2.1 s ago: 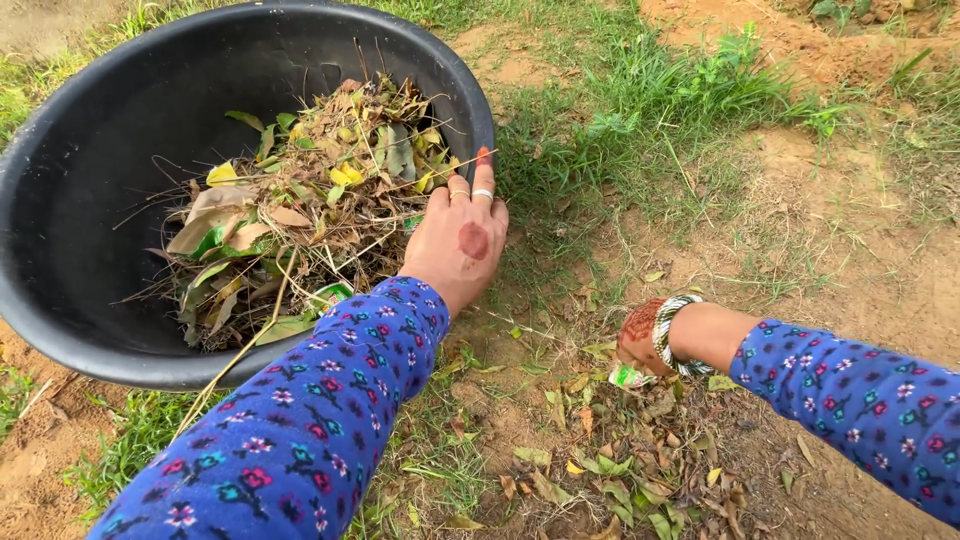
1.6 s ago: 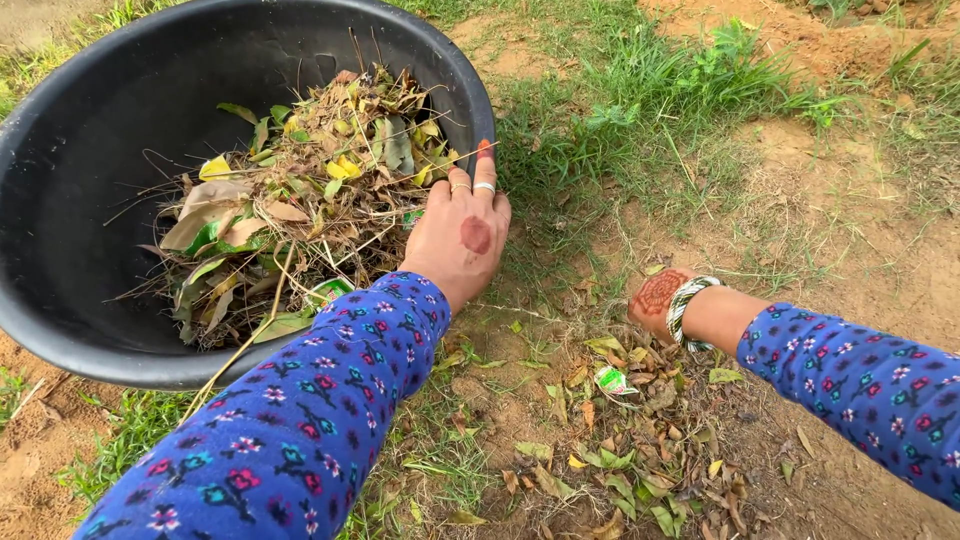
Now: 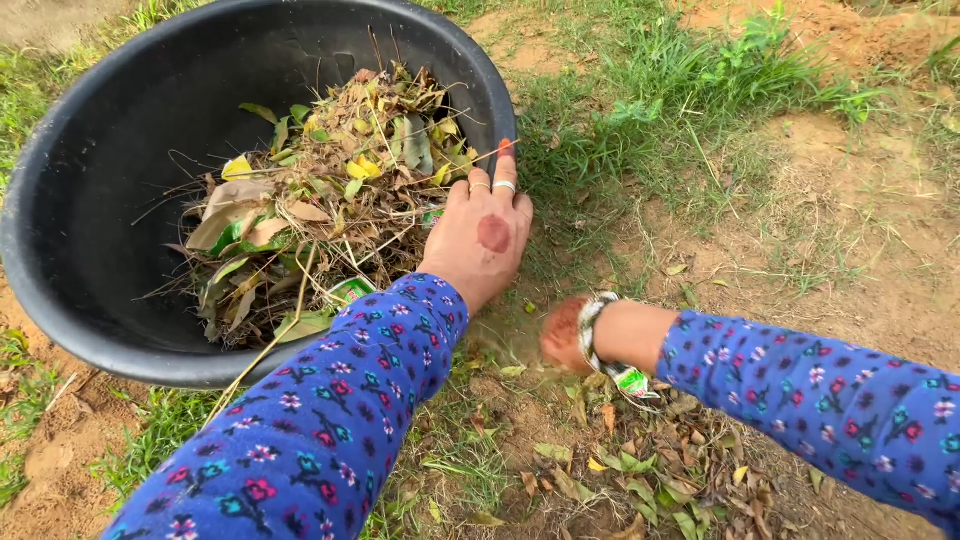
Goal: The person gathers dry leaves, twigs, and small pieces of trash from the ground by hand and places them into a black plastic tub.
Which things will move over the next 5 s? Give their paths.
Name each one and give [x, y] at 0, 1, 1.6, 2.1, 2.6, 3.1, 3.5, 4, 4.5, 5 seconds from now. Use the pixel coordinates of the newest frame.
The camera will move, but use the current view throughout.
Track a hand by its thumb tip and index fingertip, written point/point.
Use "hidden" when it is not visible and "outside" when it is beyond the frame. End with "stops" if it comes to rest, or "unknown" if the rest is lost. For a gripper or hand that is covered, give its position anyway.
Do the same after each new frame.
bunch of dry leaves with green and white wrapper: [631, 382] [631, 382] [631, 382] [631, 382] [638, 354] [641, 240] [532, 38] [335, 187] stops
left hand: [511, 223]/[511, 196] [503, 230]/[496, 209] [500, 232]/[498, 206] [500, 235]/[498, 208] [505, 232]/[503, 205] [501, 231]/[497, 206] [501, 232]/[502, 202] [505, 231]/[499, 207] [497, 232]/[496, 205] [496, 238]/[502, 204]
right hand: [592, 323]/[560, 321] [483, 398]/[440, 358] [575, 346]/[585, 351] [609, 384]/[594, 313] [644, 359]/[630, 340] [636, 257]/[634, 245] [520, 68]/[518, 48] [372, 98]/[384, 46] [651, 291]/[641, 278] [650, 414]/[628, 384]

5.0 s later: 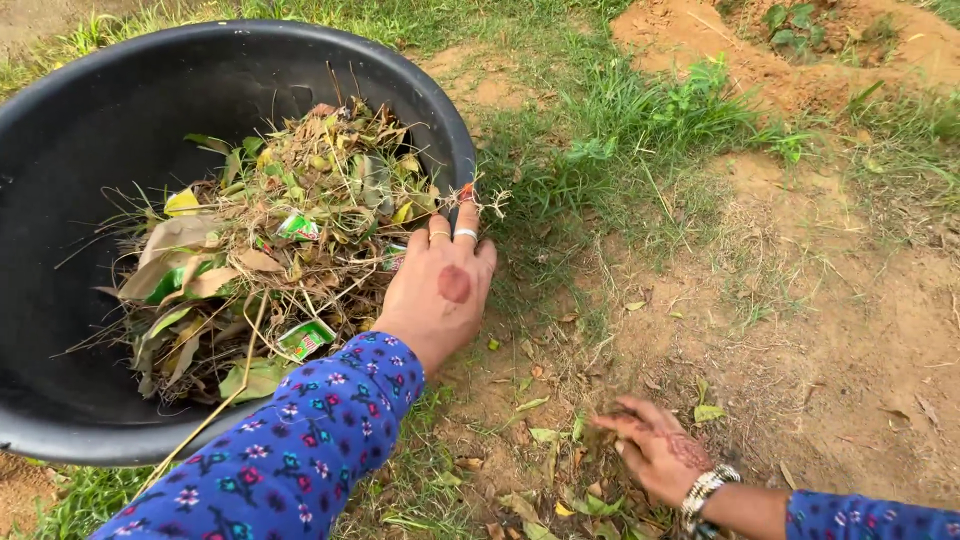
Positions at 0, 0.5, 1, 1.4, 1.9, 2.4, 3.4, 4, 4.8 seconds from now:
handful of dry leaves and twigs: hidden hidden hidden hidden hidden hidden [651, 449] [642, 432] [616, 353]
clump of green and brown leaves: [603, 503] [603, 503] [603, 503] [603, 503] [603, 503] [621, 534] [633, 513] stops
right hand: [624, 443]/[602, 415] [562, 315]/[566, 279] [552, 452]/[545, 412] [501, 371]/[506, 328] [568, 518]/[564, 494] [588, 521]/[573, 504] [685, 448]/[651, 429] [665, 423]/[641, 404] [628, 357]/[624, 348]

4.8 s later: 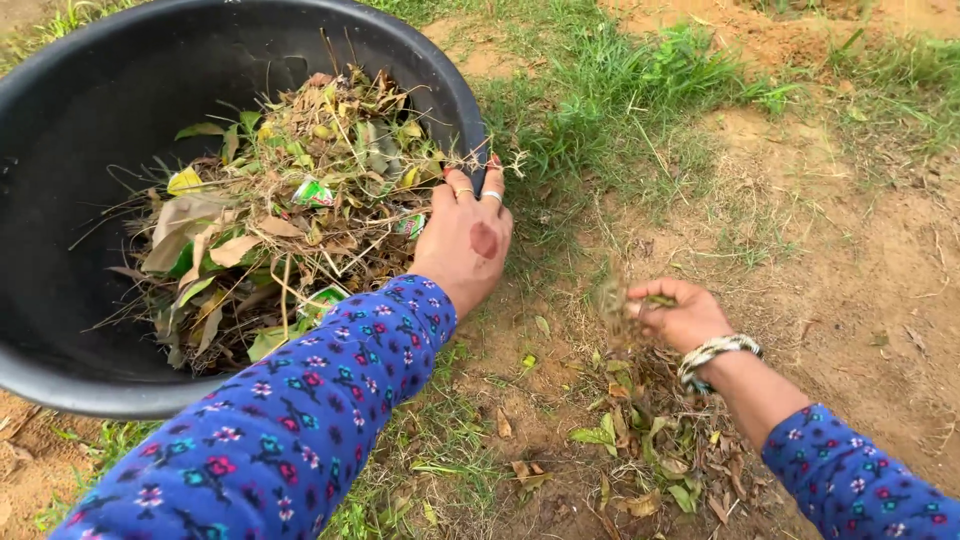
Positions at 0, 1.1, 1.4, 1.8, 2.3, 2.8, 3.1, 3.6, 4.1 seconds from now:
handful of dry leaves and twigs: [621, 305] [385, 169] [385, 169] [385, 169] [385, 169] [385, 169] hidden hidden hidden
clump of green and brown leaves: [648, 442] [648, 442] [648, 442] [648, 442] [624, 429] [619, 401] [616, 422] [611, 404] [582, 372]
left hand: [490, 235]/[484, 207] [490, 233]/[496, 191] [486, 227]/[492, 181] [489, 238]/[489, 200] [490, 239]/[484, 208] [487, 246]/[481, 218] [491, 249]/[485, 223] stops
right hand: [632, 309]/[628, 301] [560, 196]/[557, 157] [676, 310]/[679, 296] [710, 375]/[728, 385] [649, 327]/[673, 314] [573, 367]/[605, 336] [602, 405]/[626, 368] [622, 386]/[655, 374] [579, 357]/[580, 339]

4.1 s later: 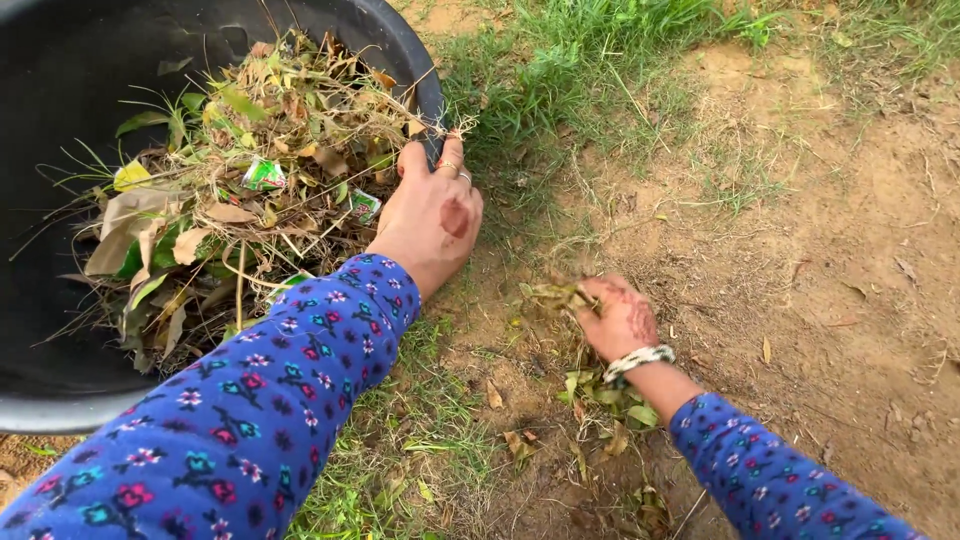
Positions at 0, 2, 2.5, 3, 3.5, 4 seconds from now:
clump of green and brown leaves: [578, 330] [600, 350] [595, 333] [633, 327] [571, 325] [562, 317]
right hand: [575, 315]/[573, 298] outside/[572, 521] [641, 356]/[628, 348] [732, 330]/[740, 321] [565, 340]/[581, 296] [609, 316]/[594, 289]

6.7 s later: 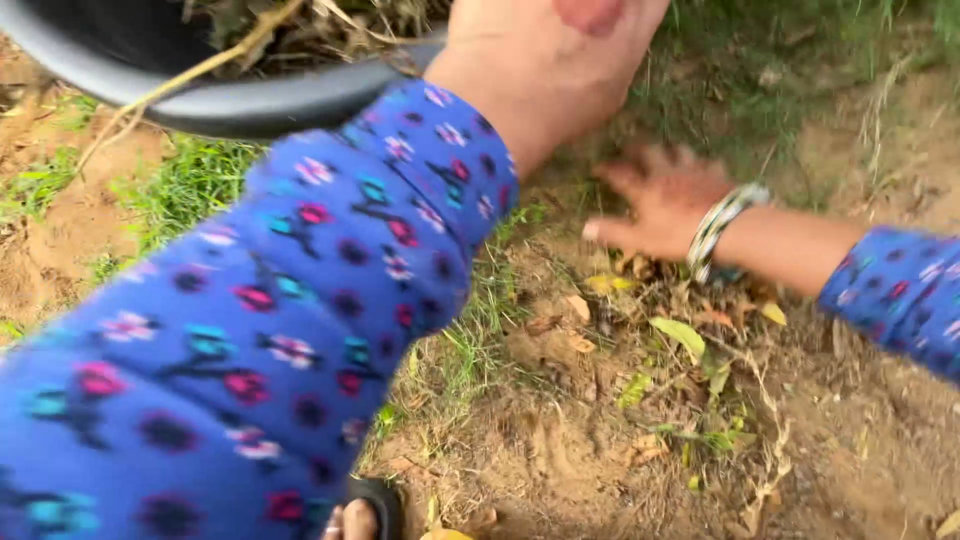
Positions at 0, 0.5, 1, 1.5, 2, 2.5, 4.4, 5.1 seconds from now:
handful of brown dry leaves: [675, 293] [658, 324] [682, 213] [650, 221] [684, 203] [760, 115] hidden hidden
right hand: [591, 232]/[599, 166] [658, 322]/[617, 298] [678, 225]/[650, 165] [672, 210]/[642, 193] [712, 190]/[678, 173] [754, 127]/[741, 101] outside [662, 190]/[641, 146]

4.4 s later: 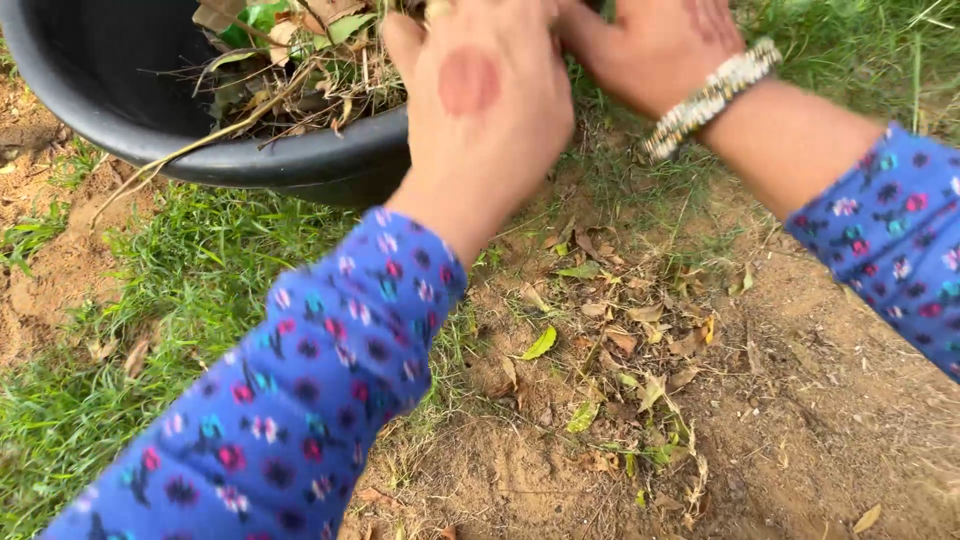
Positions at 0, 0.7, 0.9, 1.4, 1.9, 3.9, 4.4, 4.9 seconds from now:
handful of leaf scraps and twigs: [622, 322] [622, 322] [622, 318] [620, 342] [639, 337] [484, 12] outside [355, 17]
left hand: [532, 51]/outside [565, 295]/[549, 233] [576, 296]/[547, 244] [615, 392]/[612, 338] [643, 378]/[616, 316] outside [342, 20]/outside [535, 255]/[522, 150]
right hand: [570, 23]/[600, 11] [597, 263]/[577, 223] [585, 279]/[565, 228] [648, 342]/[626, 331] [678, 352]/[634, 305] unknown

